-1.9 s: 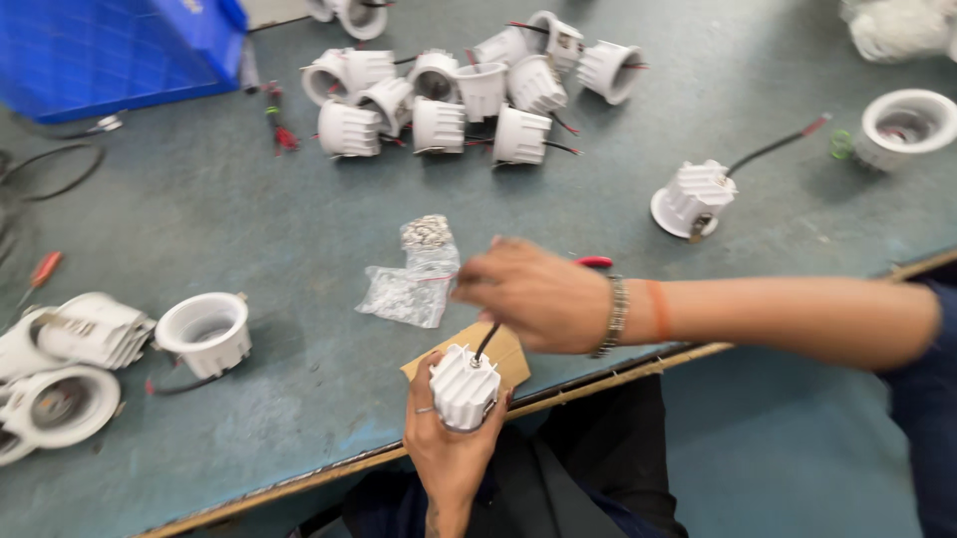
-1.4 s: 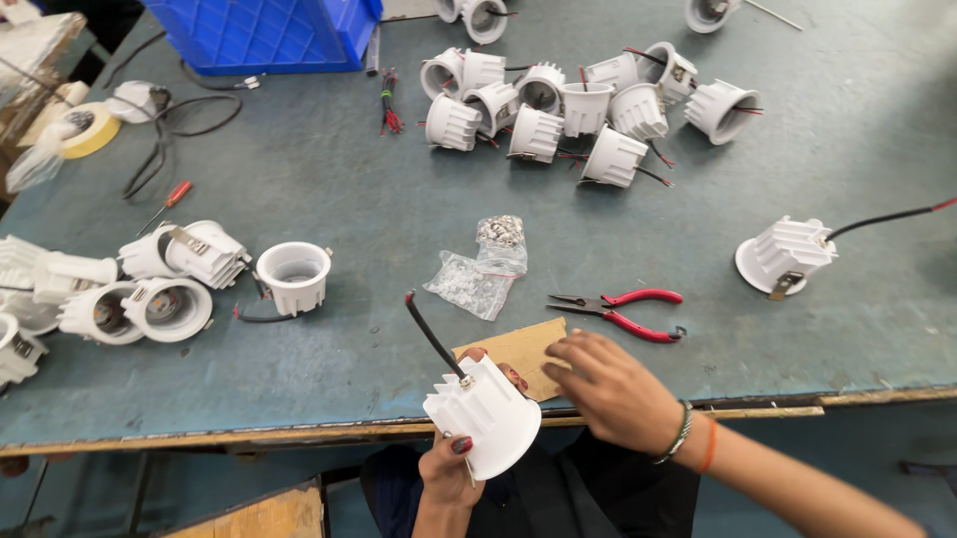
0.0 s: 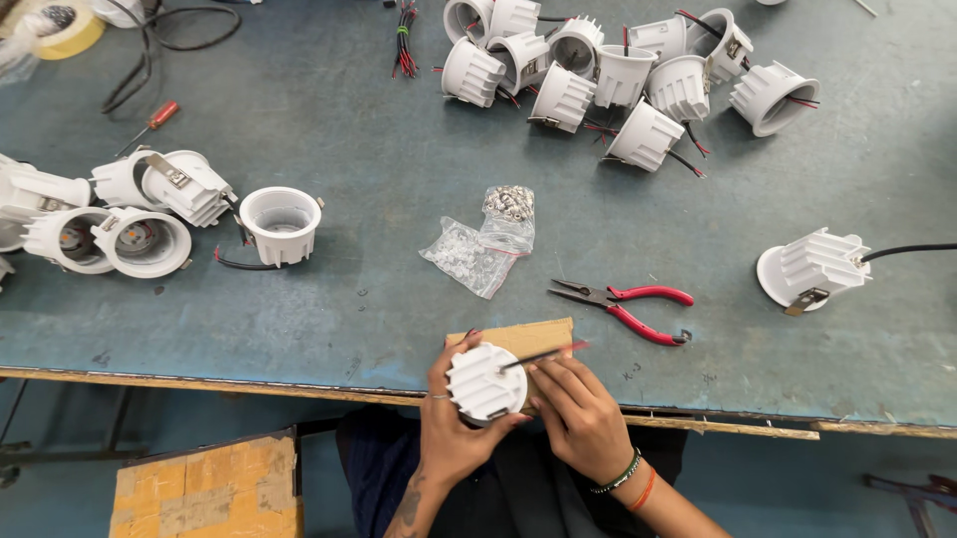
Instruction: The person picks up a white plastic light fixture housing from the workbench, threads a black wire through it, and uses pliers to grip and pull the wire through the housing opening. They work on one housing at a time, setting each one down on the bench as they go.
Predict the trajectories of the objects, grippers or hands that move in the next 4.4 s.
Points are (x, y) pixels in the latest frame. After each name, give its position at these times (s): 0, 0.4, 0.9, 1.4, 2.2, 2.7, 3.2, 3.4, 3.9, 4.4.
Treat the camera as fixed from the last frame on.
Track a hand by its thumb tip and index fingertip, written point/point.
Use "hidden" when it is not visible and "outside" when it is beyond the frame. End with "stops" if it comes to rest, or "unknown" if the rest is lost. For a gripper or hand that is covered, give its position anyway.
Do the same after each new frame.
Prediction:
white light housing with black wire: (486, 383) (497, 370) (503, 371) (505, 369) (496, 371) stops
red-handled pliers: (619, 305) (619, 305) (609, 306) (661, 278) (539, 349) (519, 352) (524, 352) (523, 352) (519, 351) (537, 369)
left hand: (525, 415)/(462, 343) (535, 416)/(489, 334) (530, 419)/(494, 330) (528, 414)/(492, 327) (519, 413)/(478, 330) stops
right hand: (537, 398)/(534, 368) (555, 394)/(540, 365) (601, 328)/(622, 303) (660, 298)/(679, 292) (599, 349)/(589, 314) (577, 341)/(539, 307) (581, 335)/(560, 310) (583, 336)/(567, 315) (559, 350)/(546, 286) (550, 389)/(598, 378)

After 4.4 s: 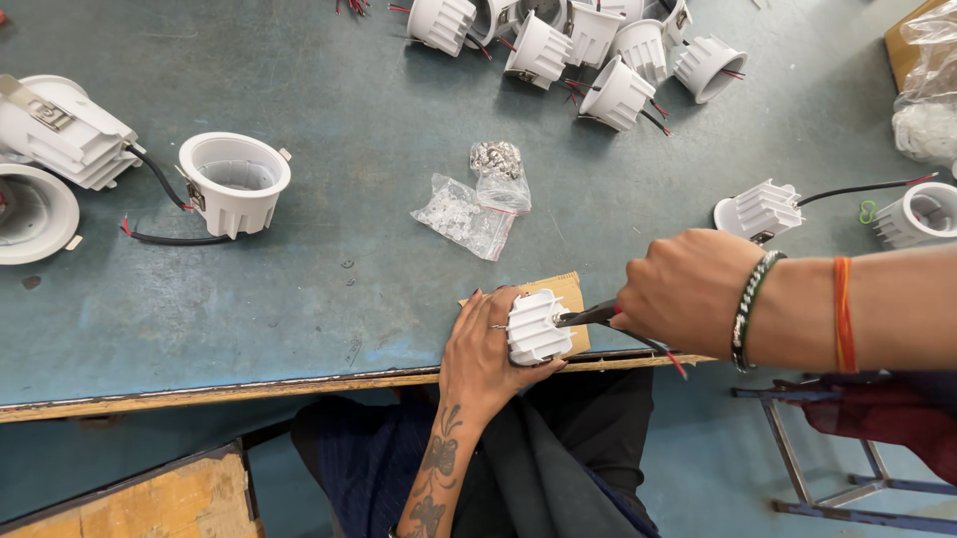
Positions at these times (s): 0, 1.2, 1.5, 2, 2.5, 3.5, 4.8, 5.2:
red-handled pliers: (607, 312) (599, 292) (606, 295) (596, 296) (596, 294) (594, 295) (586, 306) (618, 270)
right hand: (623, 330)/(663, 314) (676, 289)/(637, 252) (681, 295)/(660, 259) (670, 296)/(660, 263) (651, 304)/(630, 240) (664, 294)/(665, 256) (615, 314)/(650, 290) (681, 278)/(686, 255)

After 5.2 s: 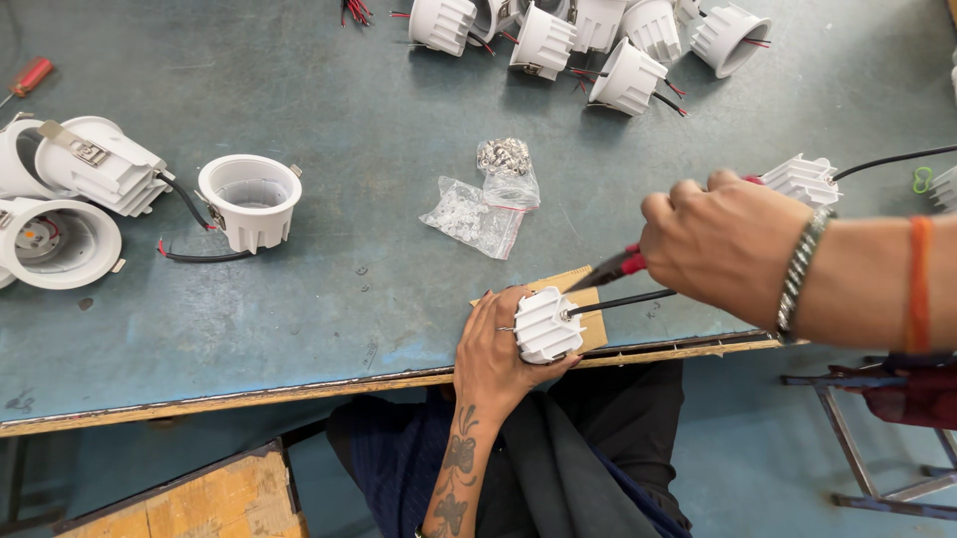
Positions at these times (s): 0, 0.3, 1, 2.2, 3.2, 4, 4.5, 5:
red-handled pliers: (628, 263) (616, 269) (592, 289) (640, 232) (648, 259) (634, 262) (648, 275) (643, 264)
right hand: (695, 268)/(700, 243) (690, 269)/(653, 211) (657, 276)/(649, 225) (748, 214)/(696, 166) (711, 249)/(699, 212) (684, 235)/(665, 191) (674, 276)/(710, 214) (717, 240)/(680, 197)

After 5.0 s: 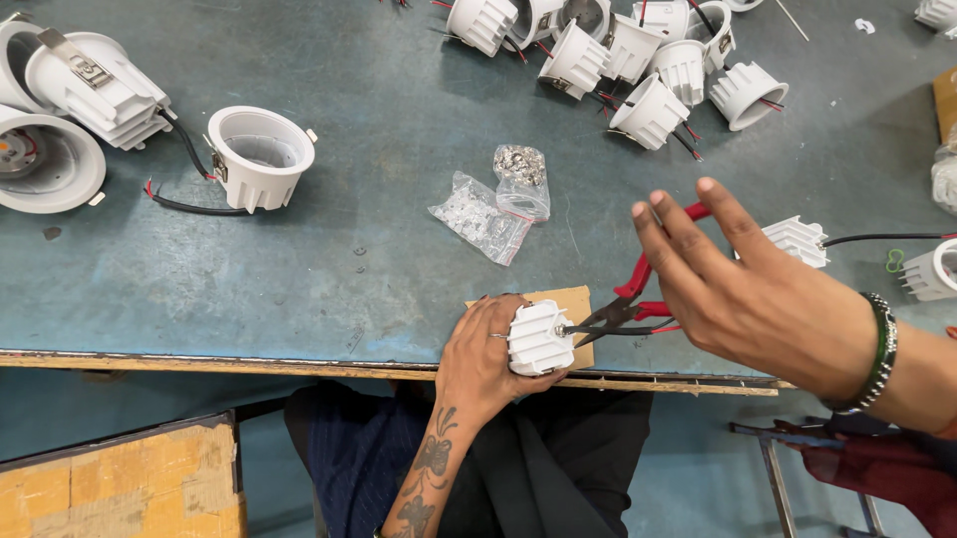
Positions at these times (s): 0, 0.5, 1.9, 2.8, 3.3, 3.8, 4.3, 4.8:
white light housing with black wire: (540, 338) (540, 338) (523, 328) (556, 342) (555, 343) (556, 342) (547, 339) (542, 341)
red-handled pliers: (634, 299) (626, 295) (699, 280) (641, 293) (613, 296) (617, 301) (609, 309) (581, 323)
left hand: (561, 366)/(523, 300) (563, 365)/(524, 300) (624, 363)/(604, 295) (534, 346)/(550, 299) (533, 351)/(551, 305) (537, 350)/(549, 305) (572, 359)/(533, 294) (570, 359)/(521, 290)
right hand: (709, 289)/(682, 240) (703, 289)/(677, 227) (780, 285)/(767, 234) (702, 294)/(681, 228) (679, 286)/(638, 227) (680, 279)/(641, 223) (666, 299)/(662, 238) (609, 326)/(629, 307)

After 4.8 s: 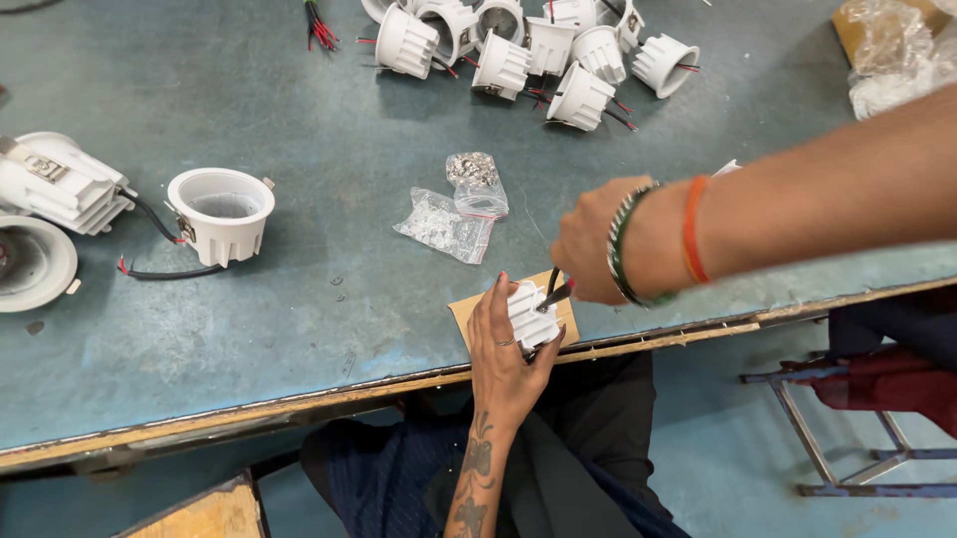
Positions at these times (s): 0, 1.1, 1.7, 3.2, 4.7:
red-handled pliers: (562, 291) (605, 240) (592, 251) (583, 263) (575, 270)
left hand: (562, 330)/(501, 275) (562, 333)/(503, 273) (563, 331)/(511, 277) (564, 332)/(519, 282) (560, 337)/(516, 284)
right hand: (588, 287)/(602, 266) (657, 217)/(630, 173) (652, 225)/(597, 182) (649, 256)/(650, 209) (644, 229)/(618, 199)

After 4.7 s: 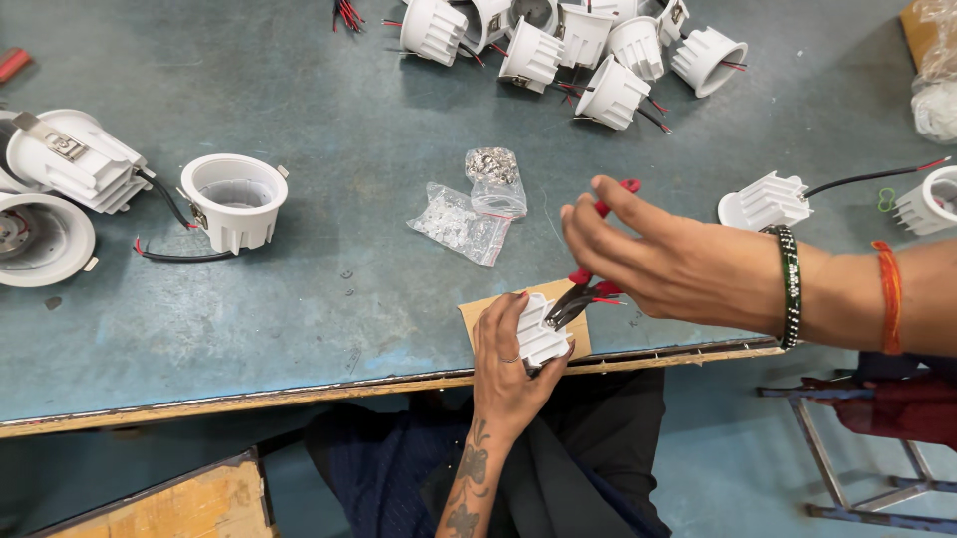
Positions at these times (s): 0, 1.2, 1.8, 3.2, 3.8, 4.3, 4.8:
red-handled pliers: (585, 288) (578, 303) (558, 320) (584, 278) (581, 277) (585, 274) (572, 282)
left hand: (565, 352)/(522, 296) (567, 346)/(519, 295) (564, 347)/(501, 291) (569, 342)/(512, 289) stops
right hand: (663, 251)/(637, 216) (628, 272)/(629, 216) (614, 306)/(612, 297) (645, 238)/(601, 209) (645, 255)/(622, 210) (656, 229)/(604, 203) (592, 218)/(560, 208)

